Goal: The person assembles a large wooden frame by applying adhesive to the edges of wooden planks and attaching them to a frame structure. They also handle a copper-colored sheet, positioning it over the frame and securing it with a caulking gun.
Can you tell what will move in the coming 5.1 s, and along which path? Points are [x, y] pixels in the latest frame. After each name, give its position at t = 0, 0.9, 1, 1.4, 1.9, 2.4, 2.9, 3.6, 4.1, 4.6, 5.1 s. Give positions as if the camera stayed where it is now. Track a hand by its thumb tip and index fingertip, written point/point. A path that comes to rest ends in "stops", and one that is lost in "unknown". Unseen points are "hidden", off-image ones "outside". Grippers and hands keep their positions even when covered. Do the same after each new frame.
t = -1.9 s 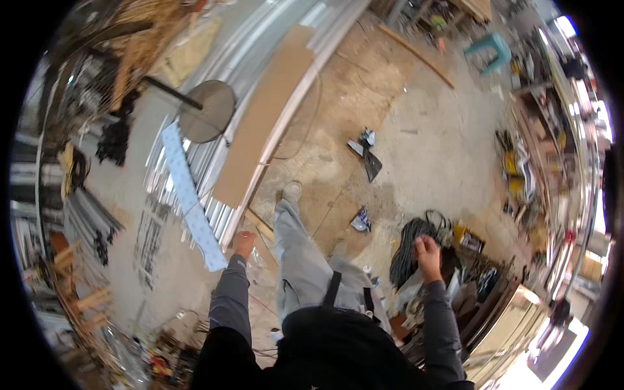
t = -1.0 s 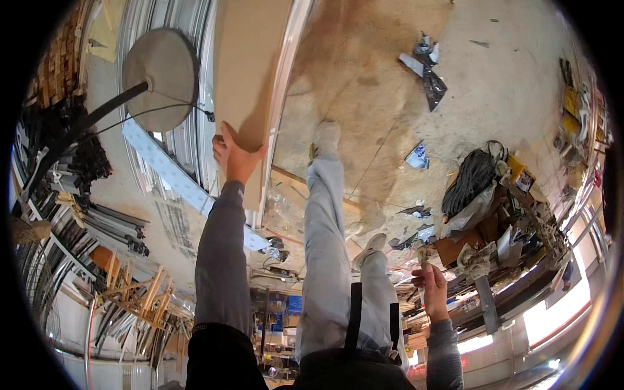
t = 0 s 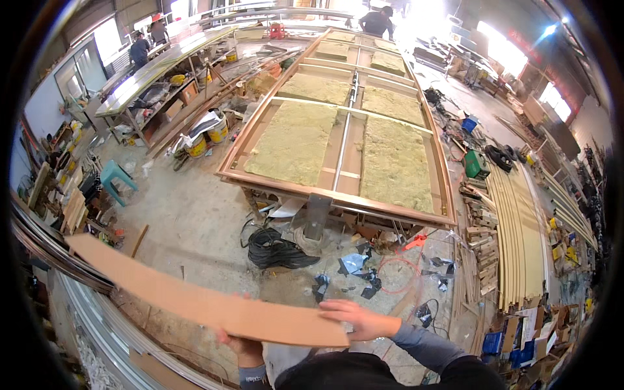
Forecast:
long brown fiberboard plank: [200, 306] [333, 176] [333, 176] [331, 191] [348, 207] [371, 201] [364, 199] [353, 201] [350, 202] [349, 200] [344, 198]
left hand: [216, 326]/[231, 298] [325, 169]/[331, 169] [325, 169]/[329, 168] [317, 179]/[320, 178] [302, 167]/[288, 156] [349, 155]/[333, 162] [345, 154]/[333, 164] [327, 205]/[341, 169] [347, 208]/[359, 172] [347, 213]/[356, 176] [340, 208]/[354, 179]
right hand: [339, 336]/[322, 315] [491, 193]/[487, 202] [490, 189]/[487, 197] [486, 195]/[486, 198] [473, 189]/[472, 199] [456, 195]/[455, 198] [444, 196]/[451, 199] [407, 195]/[418, 175] [398, 218]/[394, 181] [377, 220]/[373, 198] [376, 214]/[375, 178]

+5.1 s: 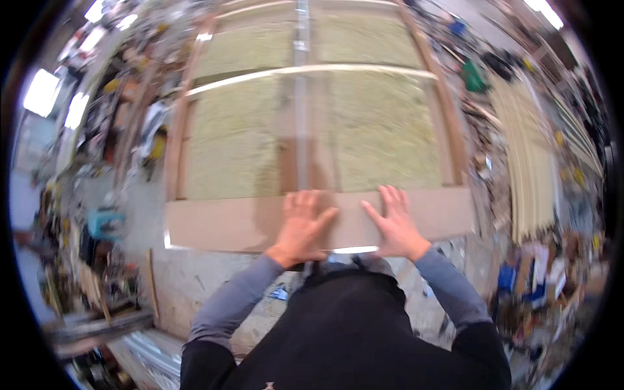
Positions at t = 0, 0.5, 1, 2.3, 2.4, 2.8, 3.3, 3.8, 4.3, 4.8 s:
long brown fiberboard plank: [327, 219] [325, 216] [316, 209] stops
orange caulking gun: hidden hidden hidden [385, 319] [385, 319] [385, 319] [418, 217] [459, 230] [566, 227] [352, 250]
copper sheet with light blue protective film: hidden hidden outside [332, 388] [339, 385] outside hidden hidden hidden hidden
left hand: [323, 254]/[334, 211] [244, 224]/[228, 193] [315, 319]/[297, 317] [376, 359]/[375, 359] [376, 360]/[375, 360] [365, 365]/[368, 362] [357, 338]/[361, 338] [380, 316]/[374, 314] [471, 245]/[466, 233] [248, 223]/[262, 218]
right hand: [371, 251]/[365, 201] [431, 203]/[452, 170] [391, 261]/[392, 222] [369, 379]/[370, 371] [392, 374]/[398, 367] [442, 320]/[455, 309] [420, 202]/[416, 206] [466, 217]/[460, 219] [542, 203]/[530, 195] [454, 277]/[422, 258]

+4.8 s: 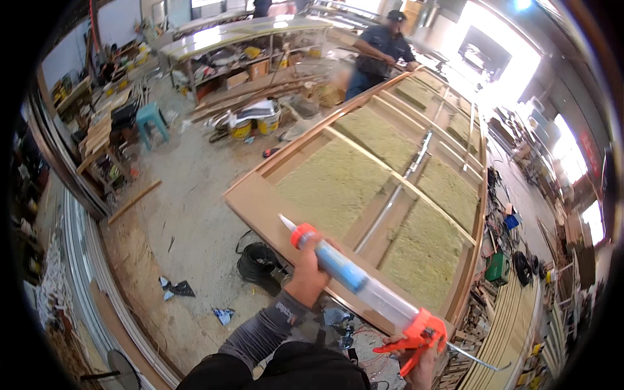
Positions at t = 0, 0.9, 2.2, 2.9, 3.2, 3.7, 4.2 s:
orange caulking gun: [378, 296] [349, 247] [485, 346] outside outside [402, 311] [317, 221]
left hand: [318, 235]/[328, 241] [280, 208]/[290, 213] [429, 307]/[441, 314] [458, 347]/[459, 358] [444, 355]/[445, 368] [330, 270]/[352, 281] [244, 195]/[262, 201]
right hand: [438, 342]/[416, 328] [407, 271]/[399, 260] [502, 387]/[503, 378] outside unknown

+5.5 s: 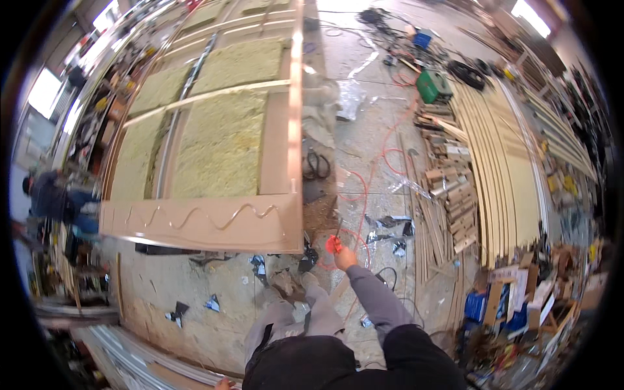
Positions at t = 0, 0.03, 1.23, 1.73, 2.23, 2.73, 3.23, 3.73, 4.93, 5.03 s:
orange caulking gun: [333, 245] [330, 244] [342, 243] hidden hidden hidden hidden hidden [313, 234] [313, 234]
copper sheet with light blue protective film: hidden hidden outside outside outside outside outside outside [243, 355] [225, 330]
left hand: [226, 372]/[230, 374] [228, 378]/[232, 380] outside outside outside outside outside outside [239, 375]/[228, 360] [232, 354]/[219, 335]
right hand: [332, 251]/[336, 252] [328, 249]/[332, 250] [342, 240]/[348, 247] [265, 352]/[268, 346] [280, 382]/[283, 375] [286, 389]/[288, 384] outside outside [406, 319]/[399, 319] [410, 305]/[403, 305]

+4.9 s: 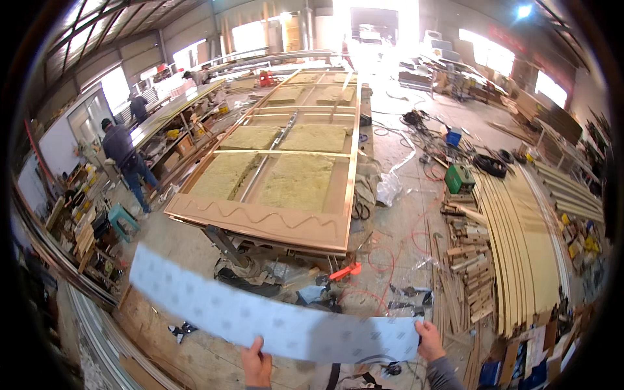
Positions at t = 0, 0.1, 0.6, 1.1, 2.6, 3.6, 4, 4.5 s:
copper sheet with light blue protective film: [268, 324] [267, 289] [315, 181] [325, 180] [323, 151] [302, 146] stops
left hand: [256, 340]/[251, 328] [266, 307]/[258, 294] [295, 189]/[293, 187] [302, 190]/[292, 190] [385, 119]/[379, 117] [373, 90]/[368, 91] stops
right hand: [416, 322]/[410, 324] [419, 309]/[413, 312] [417, 206]/[412, 210] [400, 186]/[396, 189] [391, 138]/[384, 120] [375, 124]/[369, 100] stops

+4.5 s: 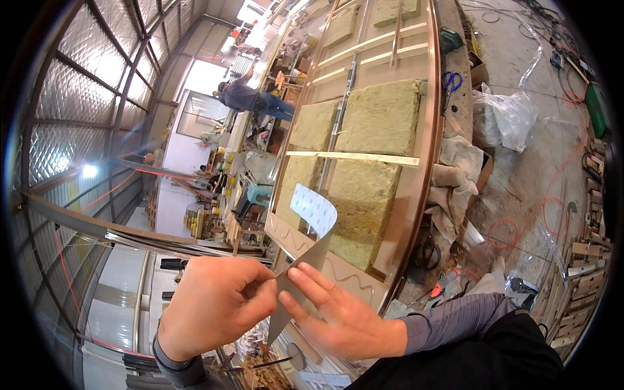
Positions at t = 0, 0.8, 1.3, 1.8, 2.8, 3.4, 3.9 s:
copper sheet with light blue protective film: [321, 216] [326, 221] [329, 230] [376, 252] [359, 250] [347, 236] [355, 241]
left hand: [270, 286]/[268, 284] [279, 301]/[280, 295] [324, 301]/[324, 300] [413, 289]/[421, 277] [425, 270]/[430, 266] [460, 266]/[464, 258] [448, 272]/[450, 271]
right hand: [311, 325]/[285, 291] [319, 330]/[295, 300] [346, 337]/[335, 306] [456, 262]/[431, 275] [451, 262]/[445, 256] [466, 253]/[460, 254] [471, 242]/[464, 246]

